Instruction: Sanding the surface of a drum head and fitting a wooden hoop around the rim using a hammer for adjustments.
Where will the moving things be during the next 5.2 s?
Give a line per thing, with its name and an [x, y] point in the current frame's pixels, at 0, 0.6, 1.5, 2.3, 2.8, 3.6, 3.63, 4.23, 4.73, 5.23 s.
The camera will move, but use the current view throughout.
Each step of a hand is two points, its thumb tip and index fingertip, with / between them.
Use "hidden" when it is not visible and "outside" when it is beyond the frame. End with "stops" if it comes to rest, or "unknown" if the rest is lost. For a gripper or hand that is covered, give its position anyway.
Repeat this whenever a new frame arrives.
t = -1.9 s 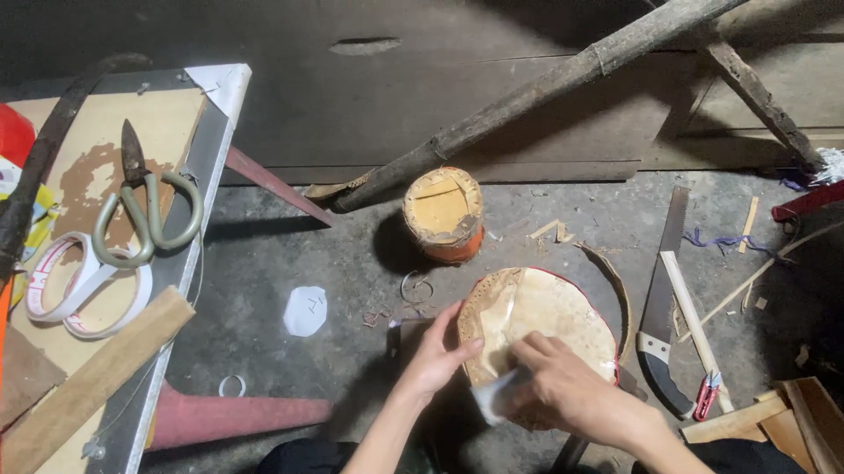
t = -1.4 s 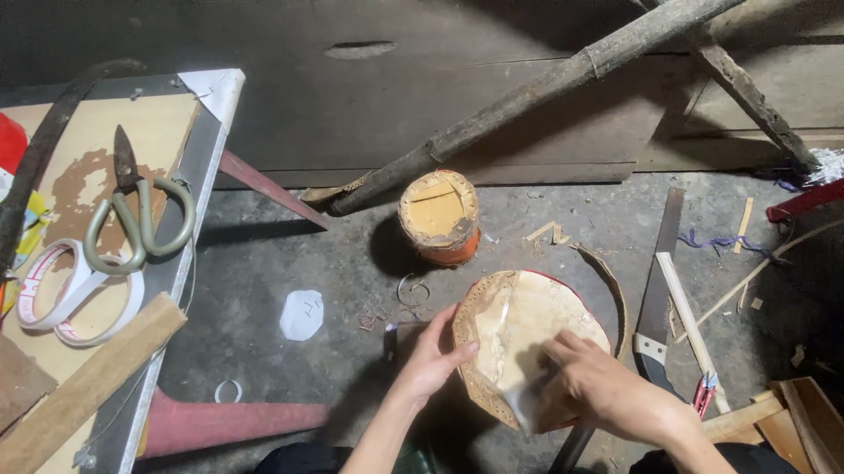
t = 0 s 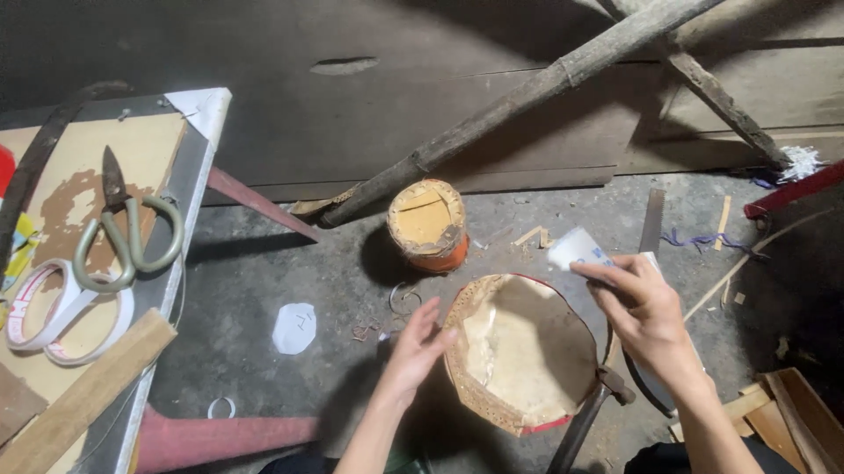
maroon sandpaper piece with pale backing: [582, 254] [612, 296] [579, 361] [632, 366] [663, 313] outside outside [56, 275] [67, 269] [67, 269]
claw hammer with dark handle: [578, 432] [578, 432] [578, 432] [578, 432] [578, 432] [578, 432] [578, 432] [578, 432] [582, 424] [594, 413]
left hand: [460, 329]/[438, 297] [466, 320]/[444, 280] [565, 372]/[554, 339] [530, 347]/[526, 323] [526, 349]/[525, 333] [12, 205]/outside [11, 217]/outside [43, 247]/[27, 241] [345, 314]/[342, 266] [473, 316]/[473, 287]
right hand: [596, 292]/[579, 266] [615, 330]/[625, 273] [602, 375]/[596, 368] [637, 374]/[645, 371] [671, 336]/[676, 318] [651, 386]/[636, 370] [658, 387]/[642, 370] [701, 396]/[698, 387] [571, 427]/[593, 427] [575, 421]/[585, 424]

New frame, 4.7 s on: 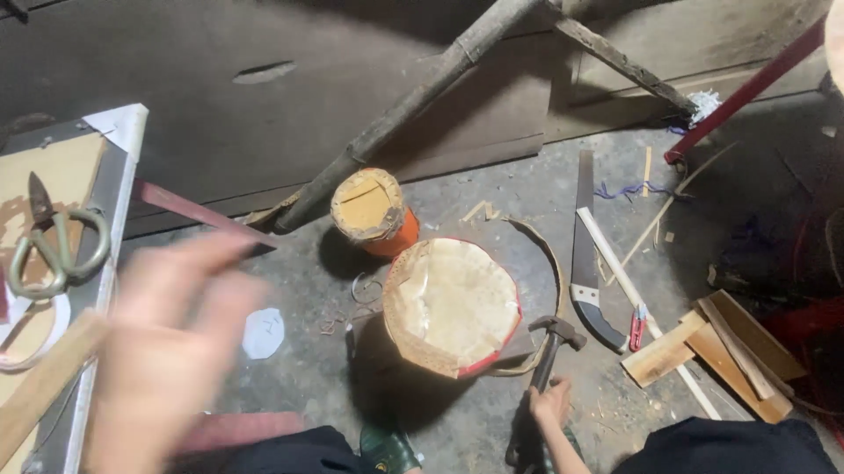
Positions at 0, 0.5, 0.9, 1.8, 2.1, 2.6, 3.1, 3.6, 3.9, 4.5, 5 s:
claw hammer with dark handle: [539, 379] [551, 367] [618, 336] [442, 278] [439, 276] [457, 274] [447, 271] stops
left hand: [238, 283]/[232, 242] [395, 284]/[392, 258] [413, 254]/[411, 238] [422, 257]/[423, 243] [418, 261]/[422, 241] [427, 250]/[428, 242] [424, 247]/[427, 243] [422, 245]/[428, 246] [427, 239]/[427, 251] [421, 253]/[427, 245] [426, 243]/[425, 245]
right hand: [533, 386]/[554, 382] [537, 379]/[548, 381] [596, 346]/[604, 356] [439, 302]/[443, 247] [439, 301]/[441, 247] [452, 300]/[452, 242] [442, 296]/[446, 242] stops

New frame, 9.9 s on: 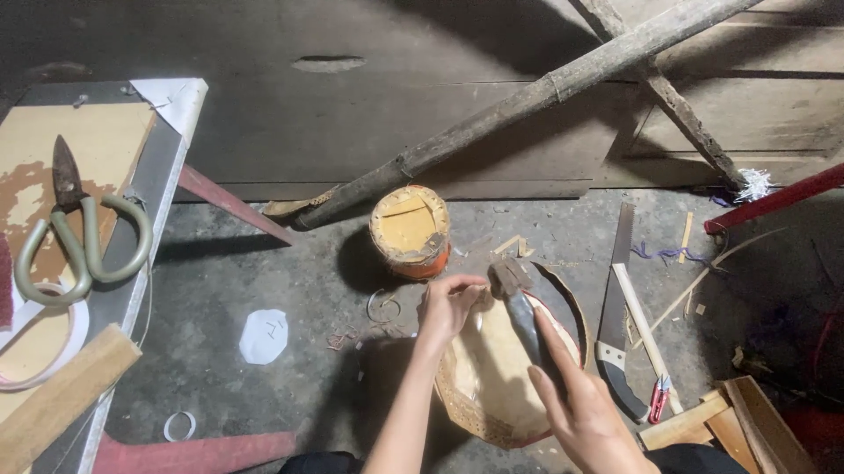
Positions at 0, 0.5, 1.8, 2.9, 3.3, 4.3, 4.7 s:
claw hammer with dark handle: [531, 338] [523, 336] [520, 329] [521, 333] [516, 330] stops
right hand: [531, 376]/[535, 310] [526, 369]/[526, 308] [522, 359]/[526, 296] [526, 366]/[527, 302] [519, 364]/[521, 301] stops

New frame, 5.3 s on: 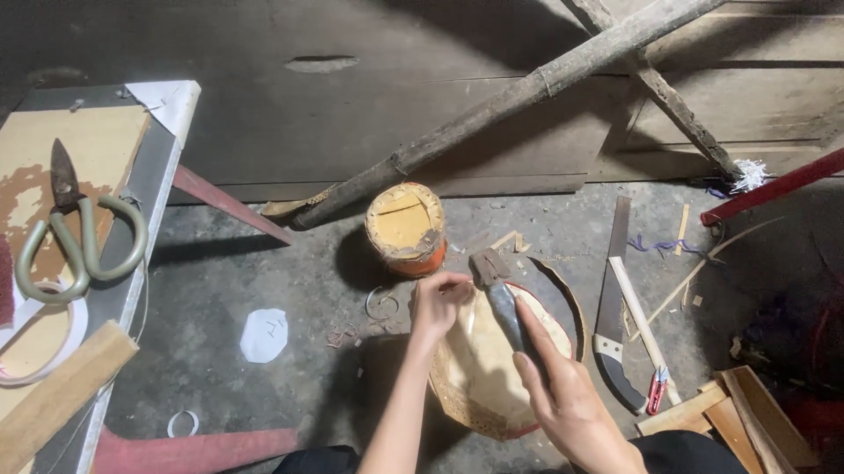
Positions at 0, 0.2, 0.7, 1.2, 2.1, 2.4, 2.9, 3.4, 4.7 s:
claw hammer with dark handle: [514, 330] [508, 325] [504, 324] [511, 326] [539, 333] [521, 329] [513, 324] [512, 325] [528, 329]
right hand: [517, 359]/[516, 299] [510, 354]/[510, 297] [507, 358]/[510, 295] [512, 359]/[511, 297] [542, 359]/[540, 298] [525, 356]/[522, 296] [517, 355]/[518, 295] [514, 356]/[518, 294] [525, 361]/[529, 293]

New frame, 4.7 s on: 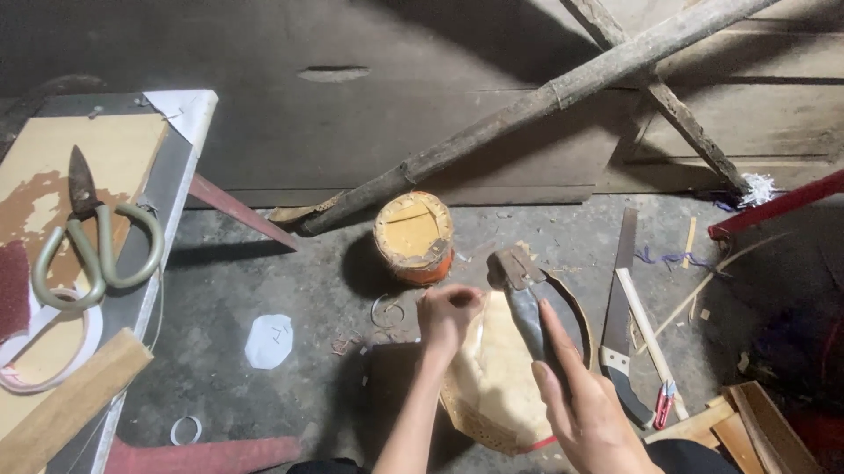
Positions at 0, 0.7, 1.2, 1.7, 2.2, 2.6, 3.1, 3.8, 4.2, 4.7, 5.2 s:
claw hammer with dark handle: [538, 341] [527, 335] [519, 337] [516, 335] [524, 341] [529, 340] [526, 339] [511, 332] [513, 335] [651, 366] [658, 434]
left hand: [482, 297]/[481, 295] [482, 301]/[480, 293] [480, 302]/[481, 292] [485, 297]/[483, 293] [480, 298]/[481, 296] [481, 300]/[483, 296] [485, 292]/[484, 298] [485, 294]/[480, 299] [482, 297]/[482, 298] [452, 301]/[448, 282] [449, 318]/[442, 293]
right hand: [536, 373]/[540, 305] [530, 365]/[530, 303] [522, 366]/[518, 303] [516, 367]/[515, 304] [528, 372]/[528, 305] [532, 373]/[532, 304] [531, 368]/[528, 306] [514, 367]/[516, 304] [514, 364]/[514, 305] [623, 354]/[636, 364] [638, 433]/[636, 395]

